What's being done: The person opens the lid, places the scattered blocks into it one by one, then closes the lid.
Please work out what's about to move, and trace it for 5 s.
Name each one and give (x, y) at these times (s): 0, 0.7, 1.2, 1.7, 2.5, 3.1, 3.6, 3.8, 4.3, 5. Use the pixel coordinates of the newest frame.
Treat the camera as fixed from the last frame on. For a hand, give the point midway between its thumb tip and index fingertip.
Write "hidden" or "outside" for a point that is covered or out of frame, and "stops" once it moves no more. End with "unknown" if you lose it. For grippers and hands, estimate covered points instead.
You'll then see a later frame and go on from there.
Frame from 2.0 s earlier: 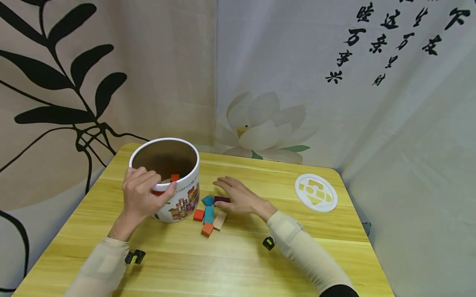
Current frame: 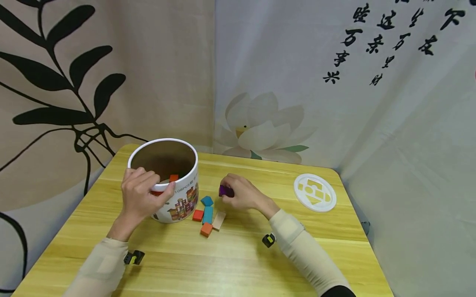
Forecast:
purple block: (226, 191) (227, 181) (220, 170) (211, 156) (180, 143) (159, 146) hidden hidden hidden hidden
right hand: (219, 192) (220, 182) (214, 171) (204, 157) (173, 144) (153, 147) (147, 146) (148, 146) (160, 149) (201, 175)

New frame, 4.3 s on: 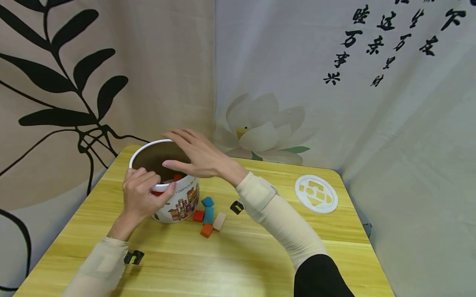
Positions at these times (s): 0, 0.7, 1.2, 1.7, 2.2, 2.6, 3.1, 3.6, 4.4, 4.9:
natural wood rectangular block: (219, 220) (219, 220) (219, 220) (219, 220) (219, 226) (220, 228) (223, 224) (225, 206) (218, 177) (209, 161)
right hand: (161, 149) (202, 175) (211, 205) (212, 222) (215, 228) (217, 230) (221, 225) (221, 208) (214, 179) (204, 163)

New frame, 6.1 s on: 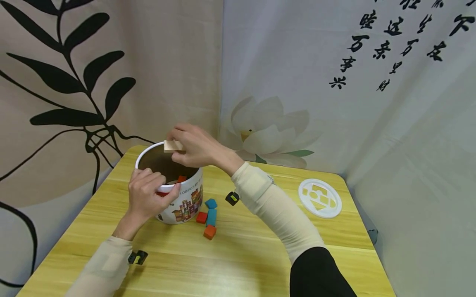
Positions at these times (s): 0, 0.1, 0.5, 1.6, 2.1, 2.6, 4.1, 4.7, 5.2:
small teal block: (211, 204) (211, 204) (211, 204) (211, 204) (211, 204) (211, 204) (209, 202) (216, 198) (226, 180)
right hand: (168, 148) (167, 149) (158, 150) (176, 160) (197, 170) (213, 181) (204, 203) (211, 199) (220, 180)

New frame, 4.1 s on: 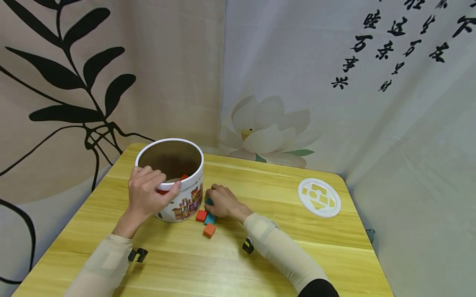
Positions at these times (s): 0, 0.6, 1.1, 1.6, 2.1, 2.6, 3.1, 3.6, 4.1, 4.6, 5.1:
small teal block: (209, 200) (217, 197) (227, 179) (226, 159) (205, 147) (182, 149) (169, 164) hidden hidden hidden hidden
right hand: (204, 201) (211, 198) (220, 179) (218, 159) (198, 146) (174, 150) (163, 155) (162, 154) (182, 163) (212, 179) (207, 211)

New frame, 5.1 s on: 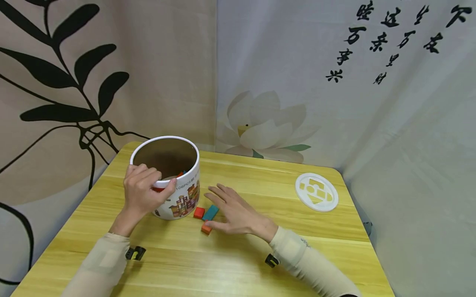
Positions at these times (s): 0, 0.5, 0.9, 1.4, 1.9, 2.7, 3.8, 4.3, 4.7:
orange cube block: (207, 228) (207, 228) (205, 230) (208, 231) (214, 223) (217, 180) (186, 139) (171, 150) (175, 174)
right hand: (203, 208) (195, 226) (199, 233) (203, 234) (209, 227) (211, 184) (178, 143) (164, 152) (162, 151)

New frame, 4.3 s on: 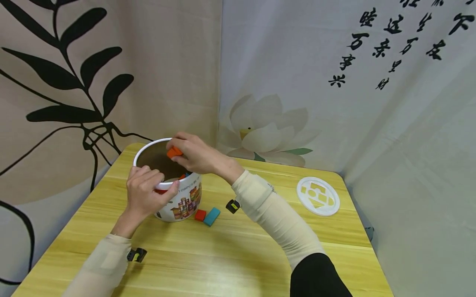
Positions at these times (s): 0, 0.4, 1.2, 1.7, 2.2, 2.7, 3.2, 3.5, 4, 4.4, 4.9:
orange cube block: (175, 152) (178, 176) hidden hidden hidden hidden hidden hidden hidden hidden hidden
long teal rectangular block: (212, 216) (212, 216) (212, 216) (212, 216) (212, 216) (212, 216) (211, 217) (212, 220) (214, 223) (215, 217) (216, 196)
right hand: (168, 154) (165, 153) (175, 158) (189, 169) (209, 181) (206, 207) (207, 219) (209, 221) (212, 224) (212, 219) (214, 197)

